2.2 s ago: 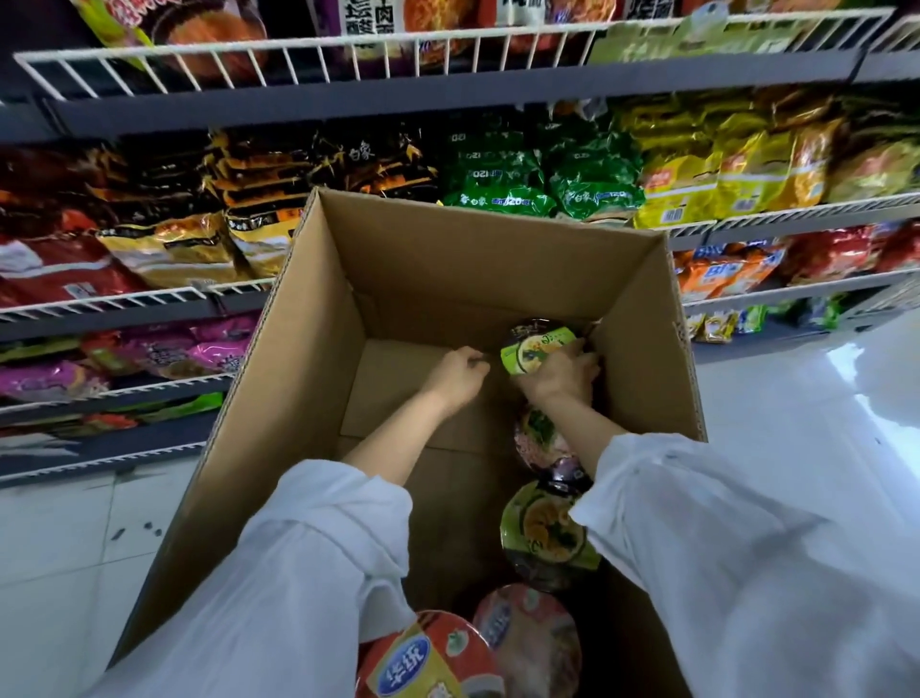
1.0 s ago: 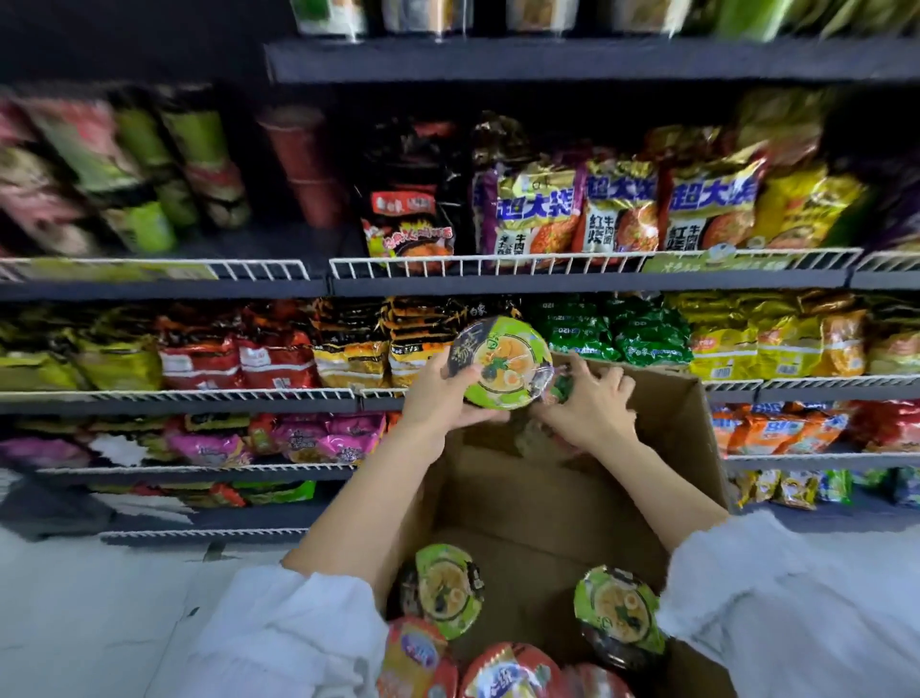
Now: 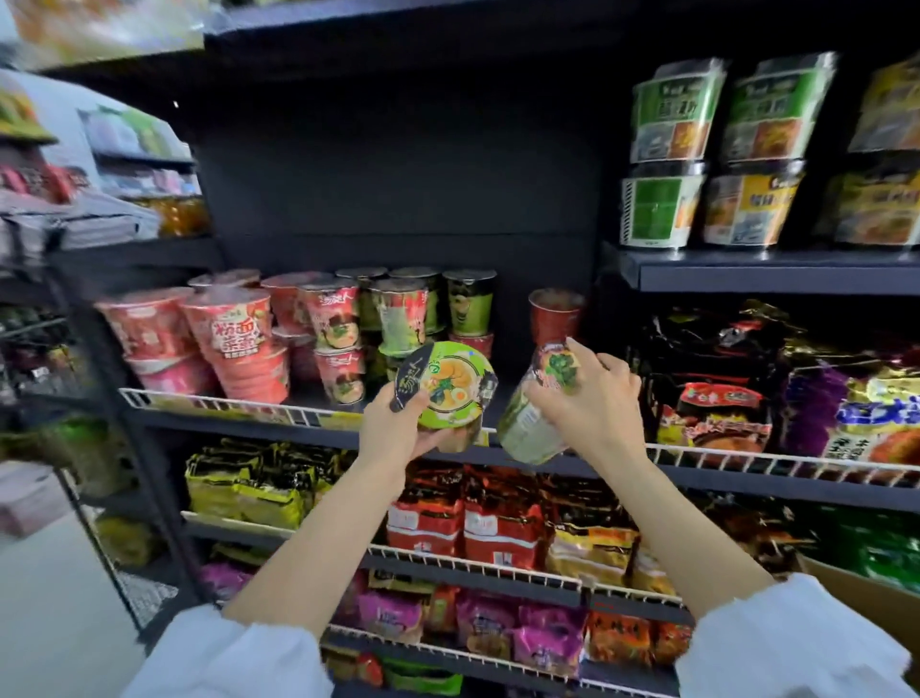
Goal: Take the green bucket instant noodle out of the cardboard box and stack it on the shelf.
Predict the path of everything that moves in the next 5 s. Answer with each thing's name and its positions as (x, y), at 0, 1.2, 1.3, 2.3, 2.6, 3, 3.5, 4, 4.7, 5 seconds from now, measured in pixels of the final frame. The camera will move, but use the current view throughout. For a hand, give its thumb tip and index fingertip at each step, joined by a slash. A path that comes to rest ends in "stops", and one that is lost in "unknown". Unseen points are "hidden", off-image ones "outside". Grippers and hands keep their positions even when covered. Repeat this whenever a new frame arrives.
green noodle cup with black band: (447, 391) (467, 383) stops
pink and green noodle cup: (540, 406) (463, 322) stops
left hand: (427, 390)/(418, 378) (452, 351)/(445, 359) (438, 340)/(427, 342) (737, 683)/(739, 669) outside outside outside outside outside outside
right hand: (529, 381)/(572, 333) (441, 302)/(448, 275) (445, 294)/(455, 265) outside/(792, 675) outside outside outside outside outside outside

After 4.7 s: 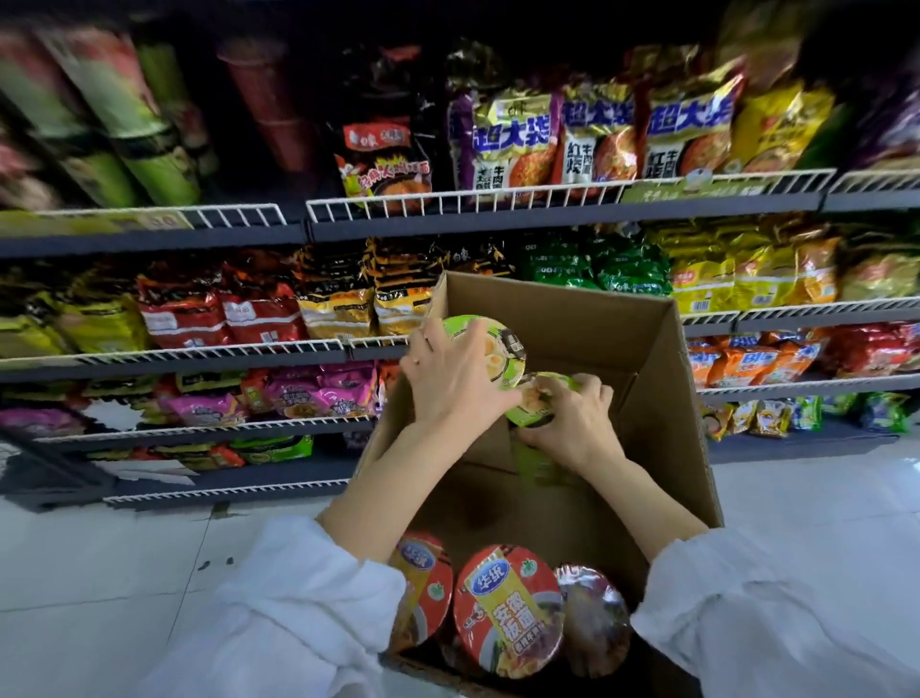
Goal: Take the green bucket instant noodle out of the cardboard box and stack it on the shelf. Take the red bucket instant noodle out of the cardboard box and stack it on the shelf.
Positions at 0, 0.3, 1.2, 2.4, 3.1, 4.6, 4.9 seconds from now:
green noodle cup with black band: (484, 354) (372, 215) (25, 114) (204, 58) (196, 69) hidden hidden
green noodle cup with black band: (543, 417) (479, 307) (179, 129) (217, 155) (238, 159) stops
red noodle cup: (417, 590) (417, 590) hidden hidden hidden (427, 585) (431, 570)
red noodle cup: (507, 610) hidden hidden hidden hidden (492, 581) (491, 576)
left hand: (523, 384)/(479, 317) (429, 244)/(368, 175) (45, 122)/outside (206, 52)/(175, 15) (176, 31)/(184, 11) (442, 616)/(410, 562) (439, 628)/(418, 524)
right hand: (516, 426)/(539, 376) (434, 317)/(471, 251) (103, 101)/(157, 66) (204, 114)/(201, 60) (199, 82)/(232, 60) (479, 598)/(489, 547) (484, 634)/(498, 518)

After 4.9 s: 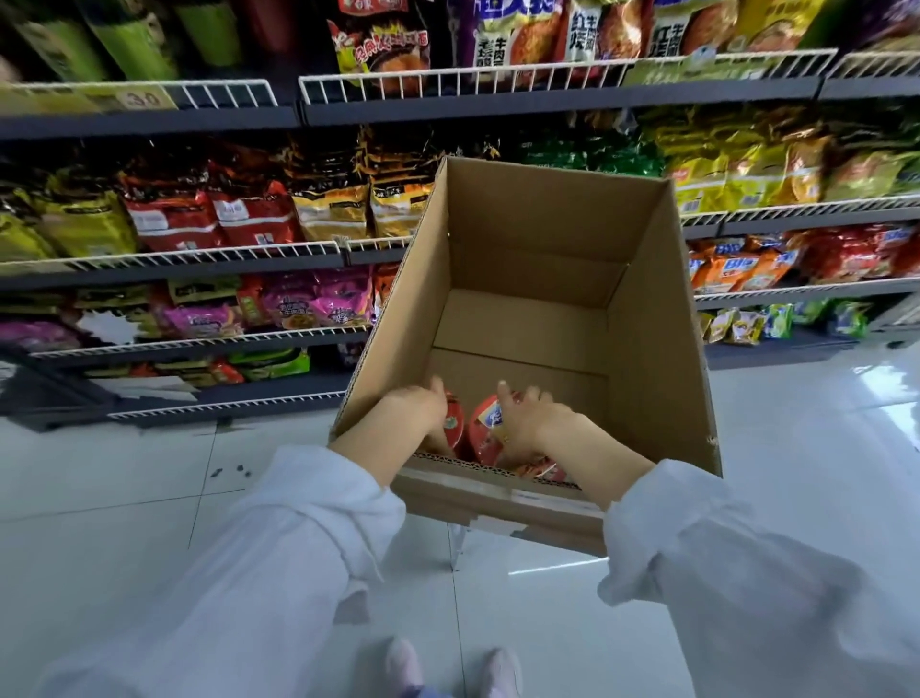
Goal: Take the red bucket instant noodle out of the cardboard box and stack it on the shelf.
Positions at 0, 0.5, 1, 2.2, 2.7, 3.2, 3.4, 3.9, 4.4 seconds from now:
red noodle cup: (443, 423) (453, 280) (164, 57) outside outside outside stops
red noodle cup: (496, 429) (525, 309) (284, 90) (253, 33) (260, 39) (264, 33) stops
left hand: (455, 458)/(430, 384) (484, 322)/(454, 209) (189, 72)/outside outside outside outside (195, 73)/(207, 63) (404, 270)/(412, 265) (510, 399)/(489, 393)
right hand: (494, 462)/(503, 376) (492, 321)/(537, 246) (226, 75)/(274, 0) (216, 1)/outside outside (220, 5)/outside (243, 85)/(248, 85) (446, 283)/(443, 282) (547, 411)/(557, 383)

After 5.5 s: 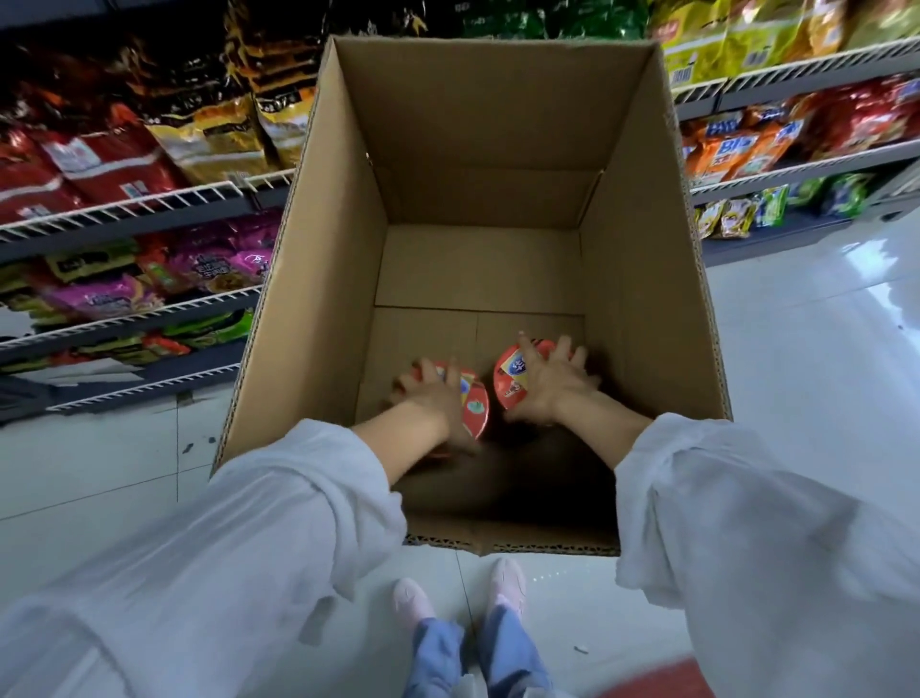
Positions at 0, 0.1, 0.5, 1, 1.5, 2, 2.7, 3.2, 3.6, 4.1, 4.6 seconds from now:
red noodle cup: (451, 403) (431, 356) (304, 62) outside outside outside outside outside hidden hidden hidden
red noodle cup: (529, 377) (518, 360) (477, 160) outside outside outside outside outside hidden hidden hidden
left hand: (479, 446)/(450, 346) (478, 394)/(420, 306) (407, 129)/outside outside outside outside outside outside outside outside outside
right hand: (504, 416)/(523, 330) (489, 395)/(520, 311) (410, 162)/(501, 52) outside outside outside outside outside outside outside outside

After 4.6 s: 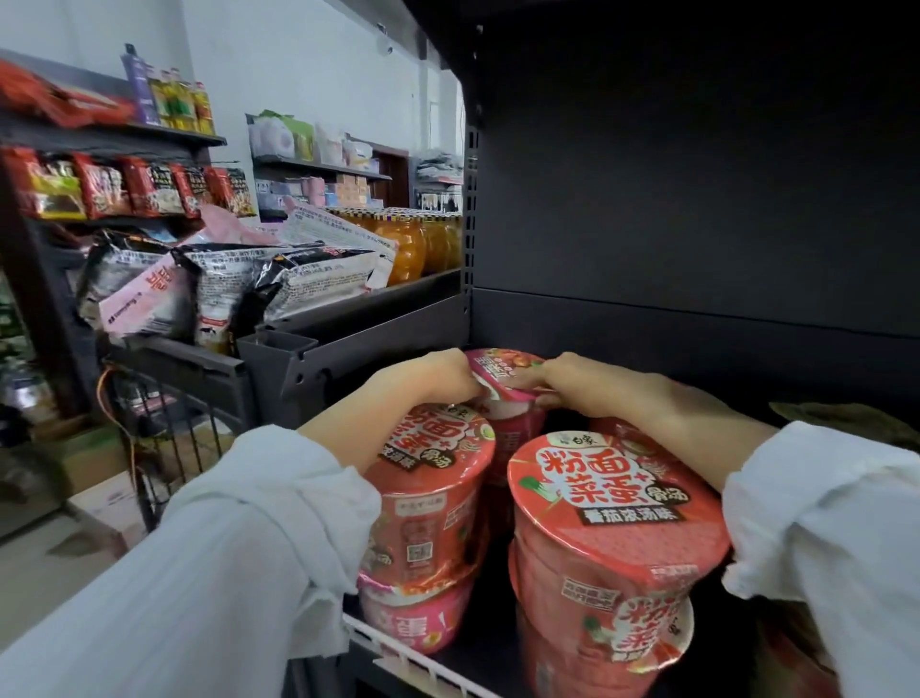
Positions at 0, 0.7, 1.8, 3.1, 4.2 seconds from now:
pink noodle bowl with colorful lid: (503, 391) (504, 402) (504, 402) (522, 406) (530, 403)
large red noodle bowl: (612, 540) (612, 540) (612, 540) (709, 550) (704, 550)
left hand: (486, 389)/(472, 396) (513, 437)/(492, 417) (476, 410)/(472, 410) (496, 393)/(505, 386) (519, 401)/(520, 383)
right hand: (531, 403)/(499, 385) (501, 492)/(503, 463) (490, 532)/(483, 506) (520, 478)/(508, 472) (493, 535)/(507, 520)

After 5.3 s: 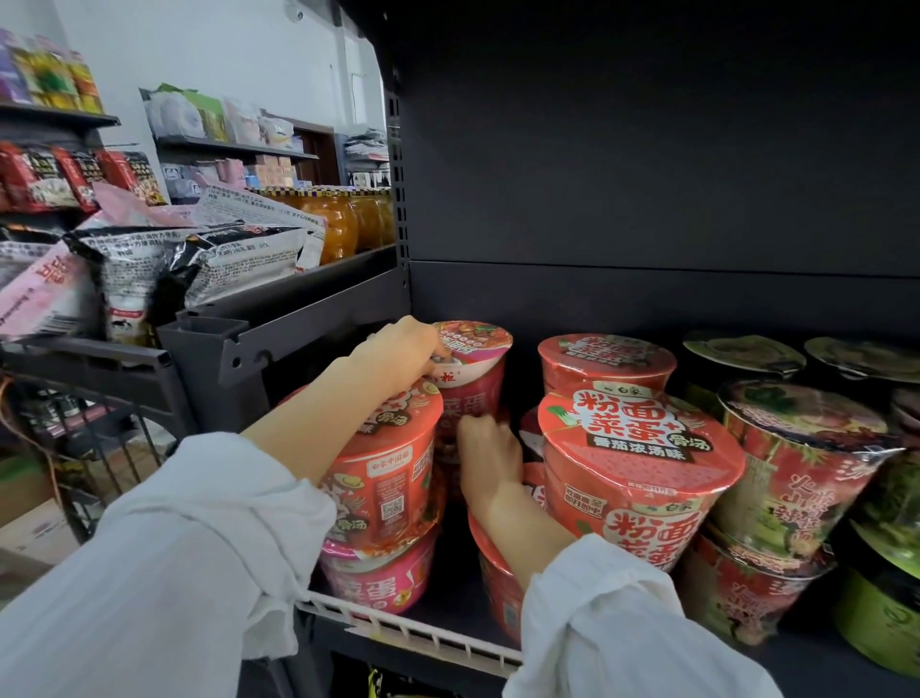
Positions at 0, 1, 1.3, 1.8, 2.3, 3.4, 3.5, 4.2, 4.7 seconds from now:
pink noodle bowl with colorful lid: (466, 366) (447, 373) stops
large red noodle bowl: (374, 461) (356, 479) (347, 479) (386, 455) (378, 457) (387, 445) (388, 443) (372, 457) (375, 450)
pink noodle bowl: (379, 564) (379, 564) (368, 568) (389, 556) (382, 557) (382, 574) (381, 572) (356, 610) (356, 610)
left hand: (440, 366)/(449, 351) (332, 443)/(364, 400) (314, 475)/(354, 423) (363, 450)/(405, 409) (332, 441)/(377, 413) (380, 530)/(352, 485) (367, 529)/(336, 489) (355, 480)/(322, 442) (624, 481)/(609, 395)
right hand: (487, 436)/(471, 434) (423, 532)/(424, 532) (414, 608)/(399, 585) (447, 554)/(436, 527) (425, 522)/(415, 496) (395, 517)/(443, 487) (383, 508)/(459, 427) (405, 468)/(440, 392) (651, 424)/(635, 409)

